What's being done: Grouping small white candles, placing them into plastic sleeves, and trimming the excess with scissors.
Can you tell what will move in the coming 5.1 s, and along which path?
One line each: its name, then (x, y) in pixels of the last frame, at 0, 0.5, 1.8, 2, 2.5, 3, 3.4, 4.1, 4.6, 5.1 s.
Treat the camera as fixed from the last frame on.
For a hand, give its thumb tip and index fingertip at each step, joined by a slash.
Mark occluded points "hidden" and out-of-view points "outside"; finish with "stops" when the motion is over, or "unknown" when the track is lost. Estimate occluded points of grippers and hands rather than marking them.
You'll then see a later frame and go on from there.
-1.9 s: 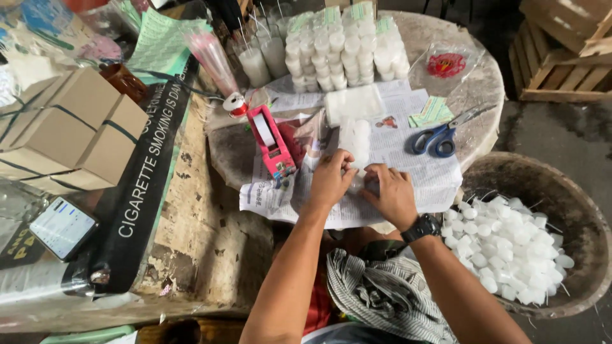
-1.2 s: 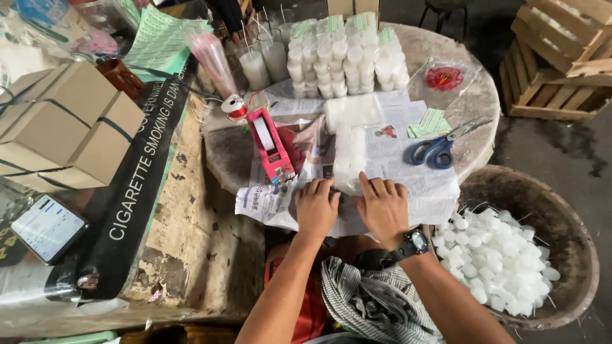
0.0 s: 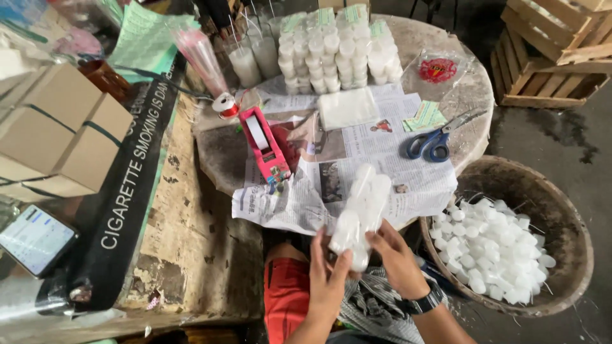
plastic sleeve of white candles with green label: (361, 216) (391, 224) (354, 165) (353, 167) (355, 159) (362, 162) (359, 170) stops
left hand: (348, 252)/(325, 227) (376, 255)/(366, 244) (343, 196)/(337, 183) (346, 218)/(336, 192) (359, 194)/(358, 193) (357, 186)/(353, 183) (282, 162)/(259, 156) (260, 151)/(263, 155) (265, 166)/(263, 163) (262, 174)/(261, 173)
right hand: (368, 234)/(364, 213) (407, 211)/(406, 191) (359, 199)/(354, 193) (357, 202)/(354, 193) (369, 203)/(361, 175) (361, 203)/(368, 183) (356, 205)/(366, 189) (356, 211)/(364, 195) (359, 210)/(367, 196) (367, 208)/(367, 192)

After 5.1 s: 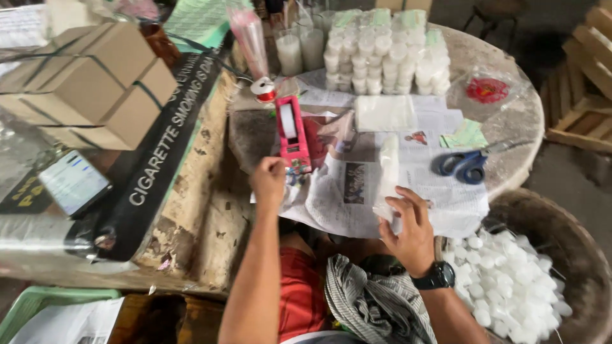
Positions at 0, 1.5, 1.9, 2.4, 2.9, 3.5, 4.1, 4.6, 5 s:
plastic sleeve of white candles with green label: (387, 177) (397, 169) (394, 170) (390, 173) (382, 173) (376, 172) (372, 166) (370, 172) (369, 173)
left hand: (283, 162)/(282, 161) (393, 202)/(390, 195) (393, 194)/(384, 193) (382, 177)/(381, 181) (390, 208)/(379, 194) (365, 207)/(354, 185) (368, 210)/(372, 185) (298, 134)/(284, 135) (283, 140)/(287, 142)
right hand: (386, 216)/(389, 200) (396, 215)/(401, 200) (395, 215)/(402, 199) (392, 215)/(393, 198) (394, 222)/(394, 194) (375, 219)/(386, 200) (372, 201)/(372, 182) stops

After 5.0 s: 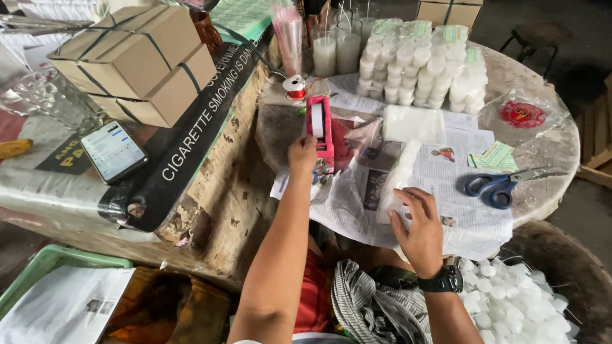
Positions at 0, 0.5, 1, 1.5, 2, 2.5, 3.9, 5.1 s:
plastic sleeve of white candles with green label: (399, 182) (397, 183) (396, 181) (399, 180) (404, 180) (412, 179) (406, 185) (415, 189)
left hand: (312, 138)/(314, 141) (297, 134)/(299, 128) (316, 155)/(316, 156) (319, 159)/(313, 160) (383, 222)/(384, 221) (397, 202)/(401, 204) (399, 179)/(396, 175) (410, 224)/(407, 213)
right hand: (393, 211)/(397, 191) (393, 211)/(397, 194) (391, 211)/(396, 190) (393, 209)/(399, 189) (396, 209)/(402, 190) (400, 217)/(407, 193) (402, 213)/(406, 194) (431, 226)/(436, 209)

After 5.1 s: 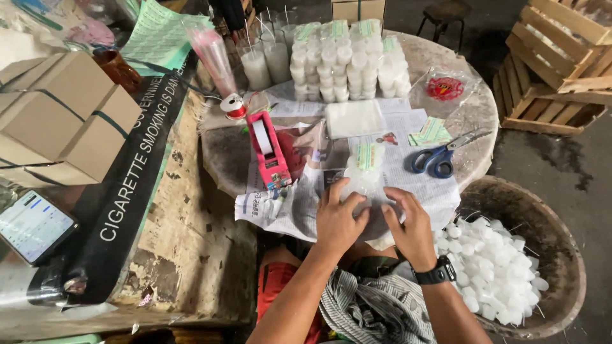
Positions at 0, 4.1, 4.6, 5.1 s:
left hand: (368, 210)/(362, 200) (324, 265)/(322, 262) (333, 284)/(335, 266) (436, 216)/(433, 211)
right hand: (386, 207)/(386, 190) (404, 254)/(375, 240) unknown

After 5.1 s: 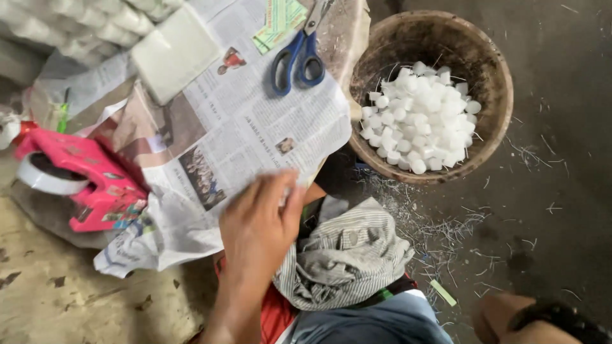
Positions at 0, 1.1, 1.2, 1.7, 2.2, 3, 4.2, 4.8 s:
blue-handled scissors: (306, 40) (305, 18) (299, 17) (376, 180) (379, 242) (379, 239) (401, 258) (408, 268)
small white candle: hidden hidden hidden (475, 186) (473, 243) (461, 229) (478, 238) (483, 235)
left hand: (300, 184)/(295, 177) (285, 38)/outside (286, 41)/outside (378, 223)/(382, 192) (387, 298)/(363, 235) (390, 284)/(377, 250) (403, 306)/(385, 258) (408, 314)/(392, 278)

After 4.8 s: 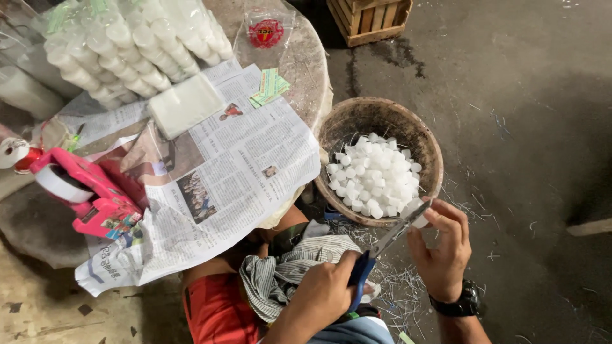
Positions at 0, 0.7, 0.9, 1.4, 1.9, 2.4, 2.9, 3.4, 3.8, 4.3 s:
blue-handled scissors: (371, 254) (347, 243) (353, 235) (368, 243) (294, 116) (268, 123) stops
small white candle: (416, 213) (418, 211) (413, 217) (418, 215) (424, 218) (386, 233) (351, 236) (342, 244) (335, 251) hidden
grey striped cloth: (296, 272) (296, 272) (296, 272) (296, 272) (296, 272) (296, 272) (309, 275) (316, 281) (312, 276) (303, 291)
left hand: (373, 285)/(359, 261) (346, 272)/(331, 221) (343, 264)/(336, 216) (358, 266)/(352, 240) (284, 138)/(284, 124) (302, 184)/(301, 192) (284, 256)/(285, 246) (319, 245)/(315, 240) (295, 248)/(295, 233) (268, 256)/(263, 252)
right hand: (414, 223)/(429, 210) (436, 213)/(411, 197) (434, 215)/(409, 205) (418, 226)/(430, 215) (424, 227)/(434, 212) (389, 242)/(392, 225) (352, 252)/(354, 223) (347, 267)/(335, 249) (337, 265)/(334, 243) (308, 260)/(294, 255)

